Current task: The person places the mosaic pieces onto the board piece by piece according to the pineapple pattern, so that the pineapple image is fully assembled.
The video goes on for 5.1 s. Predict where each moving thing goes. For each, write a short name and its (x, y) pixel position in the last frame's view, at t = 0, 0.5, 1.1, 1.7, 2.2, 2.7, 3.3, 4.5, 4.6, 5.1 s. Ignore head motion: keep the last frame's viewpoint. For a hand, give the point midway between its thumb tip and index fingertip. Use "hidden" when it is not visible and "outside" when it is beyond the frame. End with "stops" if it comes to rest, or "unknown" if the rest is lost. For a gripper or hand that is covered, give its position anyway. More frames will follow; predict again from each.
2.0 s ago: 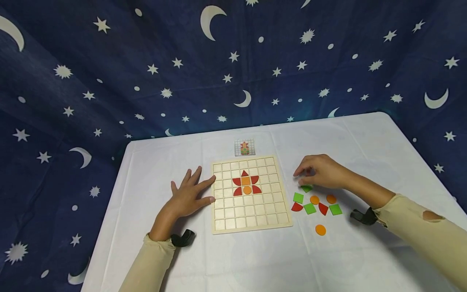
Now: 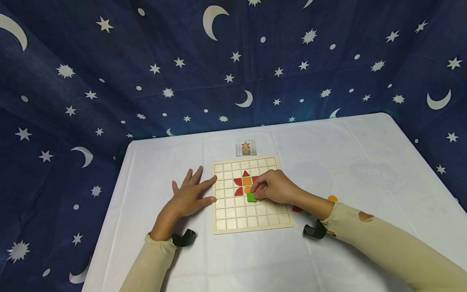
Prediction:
orange round tile: (316, 200) (316, 200) (316, 200) (316, 200) (316, 200) (315, 200) (299, 191) (259, 199) stops
right hand: (256, 197) (253, 201) (255, 203) (277, 188) (315, 196) (316, 203) (300, 193) (262, 200) stops

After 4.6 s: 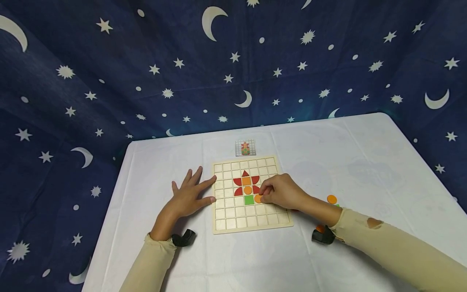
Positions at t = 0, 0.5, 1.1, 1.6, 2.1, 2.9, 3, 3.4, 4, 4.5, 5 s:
orange round tile: (332, 200) (332, 200) (332, 200) (332, 199) (325, 188) (275, 186) (266, 186) (247, 194) (240, 201) stops
right hand: (262, 200) (265, 200) (313, 188) (333, 199) (328, 190) (277, 185) (268, 186) (249, 194) (240, 201) (240, 203) (248, 198)

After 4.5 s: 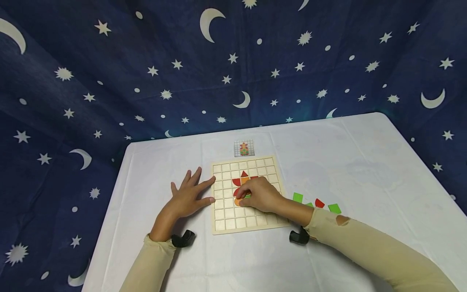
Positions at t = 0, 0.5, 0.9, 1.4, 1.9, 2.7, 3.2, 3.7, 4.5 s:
orange round tile: (320, 229) (320, 229) (320, 229) (320, 229) (319, 226) (294, 197) (256, 203) (249, 211) (249, 210)
right hand: (239, 204) (247, 199) (283, 189) (313, 214) (318, 227) (295, 199) (257, 205) (250, 213) (252, 213)

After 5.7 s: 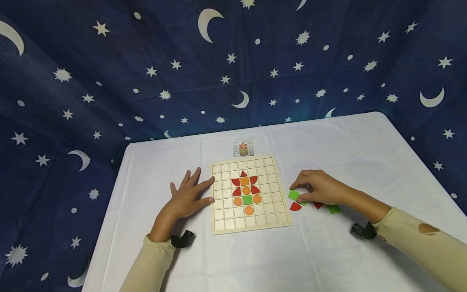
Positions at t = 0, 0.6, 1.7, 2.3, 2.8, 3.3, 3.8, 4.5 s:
green square tile: (294, 195) (292, 198) (260, 208) stops
green square tile: (302, 202) (302, 202) (302, 202) (302, 202) (302, 202) (302, 202) (301, 200) (296, 195)
right hand: (296, 198) (295, 198) (265, 209) (263, 210) (266, 213) (290, 199) (304, 203) (299, 196)

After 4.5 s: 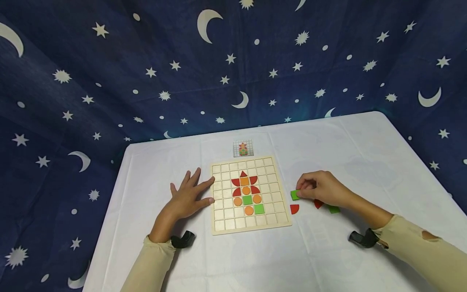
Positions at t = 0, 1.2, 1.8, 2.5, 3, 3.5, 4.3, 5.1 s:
green square tile: (296, 195) (238, 212) stops
green square tile: (334, 209) (334, 209) (334, 209) (334, 209) (334, 209) (331, 201) (293, 199) (251, 219)
right hand: (298, 195) (242, 213) (243, 214) (295, 201) (330, 210) (334, 206) (296, 204) (253, 224)

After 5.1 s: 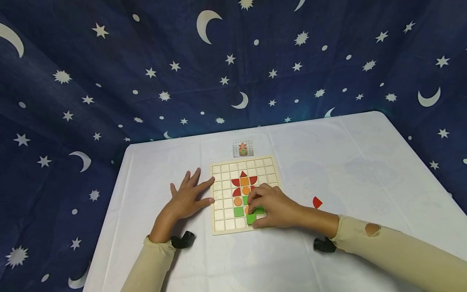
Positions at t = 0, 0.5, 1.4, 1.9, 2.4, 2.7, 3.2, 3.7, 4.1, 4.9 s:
right hand: (253, 224) (251, 227) (253, 225) (255, 223) (255, 223) (256, 223) (256, 223) (265, 214) (298, 201) (315, 206)

